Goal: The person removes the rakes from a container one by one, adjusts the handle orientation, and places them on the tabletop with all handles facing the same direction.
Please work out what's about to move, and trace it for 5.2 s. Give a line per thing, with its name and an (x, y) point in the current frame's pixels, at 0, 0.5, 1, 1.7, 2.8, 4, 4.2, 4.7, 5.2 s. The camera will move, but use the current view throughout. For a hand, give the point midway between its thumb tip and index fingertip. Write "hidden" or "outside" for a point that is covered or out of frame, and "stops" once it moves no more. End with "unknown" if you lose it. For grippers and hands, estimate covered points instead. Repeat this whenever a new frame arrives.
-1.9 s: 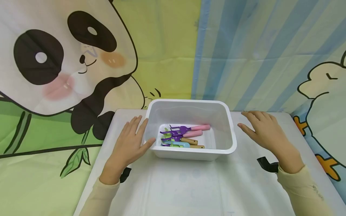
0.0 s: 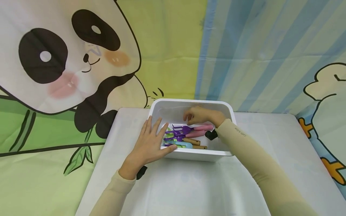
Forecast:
purple rake with pink handle: (194, 128) (193, 129) (194, 130) (193, 128) (204, 119) (252, 123) (250, 125) (243, 130) (241, 132)
right hand: (185, 124) (189, 129) (196, 132) (195, 133) (204, 122) (252, 125) (249, 127) (242, 132) (240, 135)

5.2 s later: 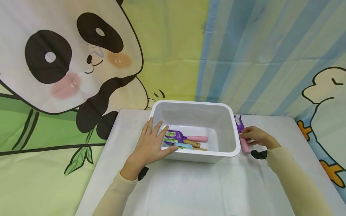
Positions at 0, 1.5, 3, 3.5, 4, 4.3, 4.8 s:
purple rake with pink handle: (187, 138) (187, 138) (187, 138) (187, 138) (189, 134) (189, 130) (196, 123)
right hand: (240, 137) (227, 109) (187, 134) (187, 139) (188, 136) (189, 132) (196, 125)

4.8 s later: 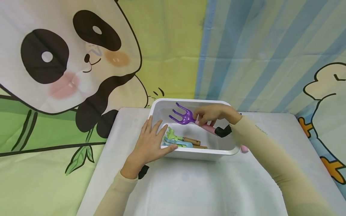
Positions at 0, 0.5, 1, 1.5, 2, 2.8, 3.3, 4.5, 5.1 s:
purple rake with pink handle: (196, 122) (209, 115) (223, 116) (235, 117) (249, 118) (262, 128) (259, 133) (254, 132) (254, 132)
right hand: (195, 124) (209, 118) (223, 119) (234, 119) (249, 121) (261, 129) (258, 135) (258, 131) (253, 117)

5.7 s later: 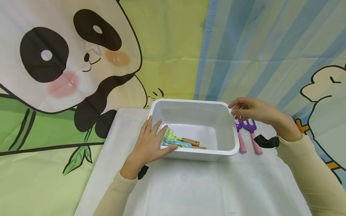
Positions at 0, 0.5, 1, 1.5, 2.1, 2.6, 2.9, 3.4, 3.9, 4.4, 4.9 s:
green rake with wooden handle: (183, 140) (183, 140) (183, 140) (183, 140) (183, 140) (184, 139) (184, 135) (184, 129) (191, 122) (206, 114) (237, 113)
right hand: (230, 111) (202, 114) (185, 119) (182, 128) (182, 140) (182, 141) (183, 137) (183, 132) (189, 124) (205, 117) (236, 114)

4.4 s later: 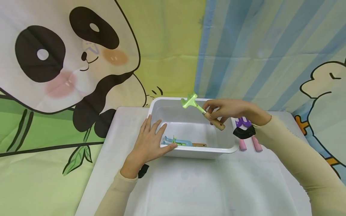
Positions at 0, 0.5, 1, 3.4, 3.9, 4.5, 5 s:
green rake with wooden handle: (205, 113) (236, 111) (260, 116) (266, 128) stops
right hand: (205, 116) (235, 112) (259, 118) (269, 130) unknown

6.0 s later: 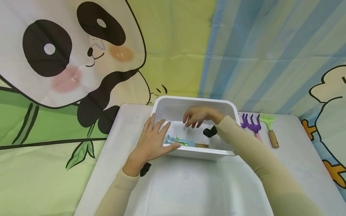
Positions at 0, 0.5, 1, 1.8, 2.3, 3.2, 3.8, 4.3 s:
green rake with wooden handle: (194, 145) (194, 145) (194, 145) (193, 142) (192, 136) (195, 122) (208, 116) (226, 119)
right hand: (184, 125) (187, 139) (190, 147) (191, 146) (191, 138) (195, 125) (207, 119) (225, 123)

